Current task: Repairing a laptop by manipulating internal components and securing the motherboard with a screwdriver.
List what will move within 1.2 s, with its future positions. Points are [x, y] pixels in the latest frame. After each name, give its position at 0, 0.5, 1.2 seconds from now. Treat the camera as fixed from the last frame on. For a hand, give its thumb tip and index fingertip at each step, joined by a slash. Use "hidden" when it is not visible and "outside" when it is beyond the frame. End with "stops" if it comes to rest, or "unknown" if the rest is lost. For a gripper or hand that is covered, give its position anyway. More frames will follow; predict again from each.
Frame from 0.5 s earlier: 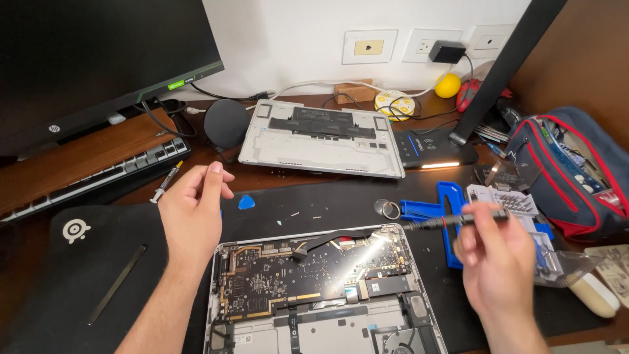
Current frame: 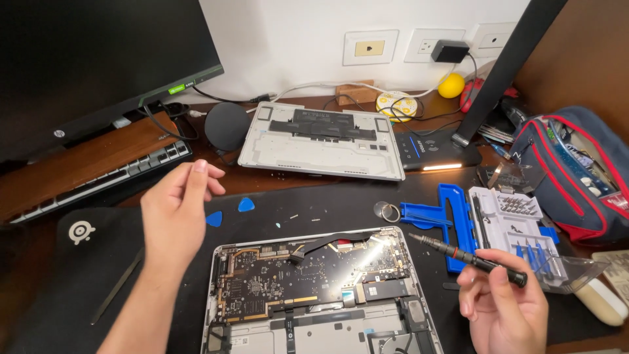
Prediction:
black precision screwdriver: [468, 258] [480, 261] [477, 269]
left hand: [200, 164]/[222, 181] [184, 222]/[196, 213] [193, 224]/[201, 219]
right hand: [499, 269]/[482, 253] [517, 265]/[497, 256] [513, 260]/[490, 261]

